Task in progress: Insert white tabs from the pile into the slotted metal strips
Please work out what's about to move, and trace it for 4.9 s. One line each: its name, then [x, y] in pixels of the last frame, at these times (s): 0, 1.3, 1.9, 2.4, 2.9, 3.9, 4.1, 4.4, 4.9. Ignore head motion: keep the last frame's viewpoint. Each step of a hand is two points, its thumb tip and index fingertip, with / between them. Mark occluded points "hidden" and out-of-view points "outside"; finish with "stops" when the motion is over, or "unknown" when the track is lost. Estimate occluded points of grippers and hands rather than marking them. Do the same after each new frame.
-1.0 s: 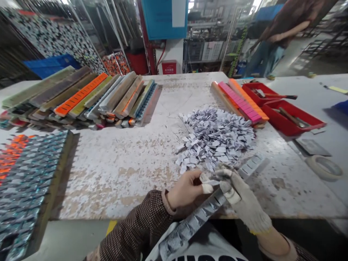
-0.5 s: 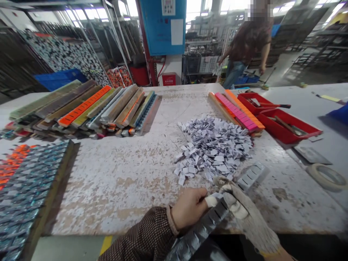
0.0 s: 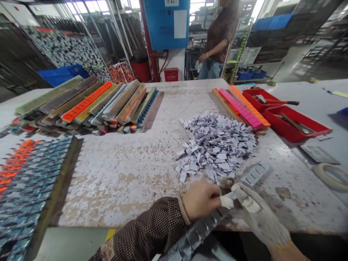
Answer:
small white tab: [231, 196] [222, 205] hidden hidden hidden hidden hidden hidden hidden
left hand: [231, 202]/[214, 206] [217, 240]/[210, 219] [223, 249]/[211, 218] [224, 251]/[211, 217] [213, 173]/[217, 174] [245, 199]/[226, 203] [226, 189]/[217, 193] [237, 195]/[220, 201] [227, 232]/[217, 209]
right hand: [239, 189]/[235, 184] [227, 214]/[219, 206] [224, 212]/[215, 207] [222, 209]/[216, 208] [240, 190]/[234, 178] unknown

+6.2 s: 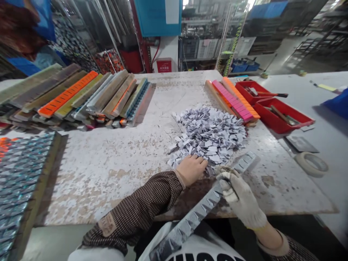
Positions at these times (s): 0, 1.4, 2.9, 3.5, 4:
gray slotted metal strip: [203, 207] hidden [213, 202] [192, 212] [196, 210]
left hand: [203, 168]/[205, 167] [219, 178]/[207, 184] [214, 215]/[212, 198] [207, 177]/[207, 175] [205, 175]/[207, 169]

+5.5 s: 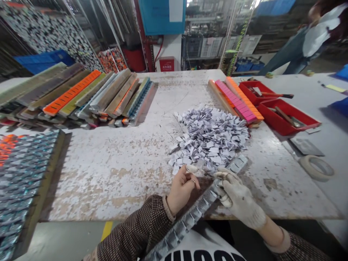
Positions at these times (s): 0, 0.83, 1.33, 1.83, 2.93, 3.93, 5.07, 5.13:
gray slotted metal strip: [193, 215] [195, 211] [194, 211] [196, 210] [196, 208] [195, 212] [198, 209] [198, 211]
left hand: [194, 186]/[197, 177] [214, 176]/[213, 171] [229, 179]/[218, 174] [208, 176]/[210, 169] [199, 175]/[202, 172] [212, 176]/[212, 173] [226, 189]/[222, 179] [225, 193]/[221, 185]
right hand: [220, 189]/[219, 191] [230, 177]/[226, 175] [224, 177]/[219, 172] [237, 174]/[228, 164] [235, 185]/[239, 194] [231, 174]/[226, 176] unknown

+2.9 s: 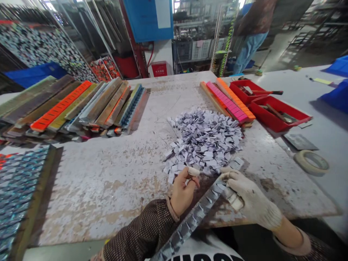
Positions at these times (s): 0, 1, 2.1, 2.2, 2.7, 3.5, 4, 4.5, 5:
small white tab: hidden hidden hidden hidden hidden hidden [201, 158] [228, 168] [234, 175]
left hand: [194, 183]/[197, 179] [208, 182]/[208, 179] [223, 195]/[218, 184] [222, 200]/[217, 191] [220, 200]/[215, 195] [215, 169]/[216, 164] [205, 163]/[206, 163] [222, 189]/[221, 175] [224, 199]/[221, 186]
right hand: [231, 191]/[235, 200] [226, 180]/[222, 181] unknown

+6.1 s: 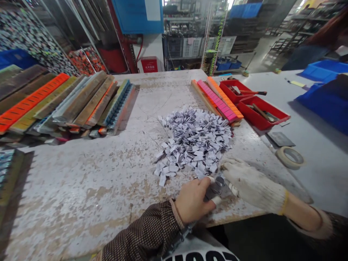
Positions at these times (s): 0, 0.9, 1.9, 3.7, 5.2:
gray slotted metal strip: [188, 228] [190, 231] [186, 225] [192, 216] [191, 220]
left hand: [217, 202]/[213, 186] [219, 205]/[213, 189] [199, 184]/[202, 181] [222, 183]/[221, 173] [220, 198]/[215, 183]
right hand: [235, 178]/[225, 174] [229, 178]/[225, 181] [231, 178]/[226, 174] [228, 165]/[225, 161] [229, 175]/[224, 172]

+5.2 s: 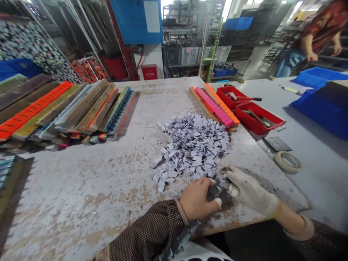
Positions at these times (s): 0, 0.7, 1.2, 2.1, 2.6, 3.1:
gray slotted metal strip: [190, 227] [195, 213] [195, 213] [194, 226] [196, 228] [196, 229]
left hand: [219, 203]/[214, 188] [202, 162]/[209, 153] [206, 162]/[210, 158] [216, 203]/[216, 190] stops
right hand: [228, 180]/[223, 177] [228, 177]/[222, 176] [227, 173]/[224, 177] [235, 173]/[231, 172] [237, 176]/[229, 170] [233, 175]/[225, 170]

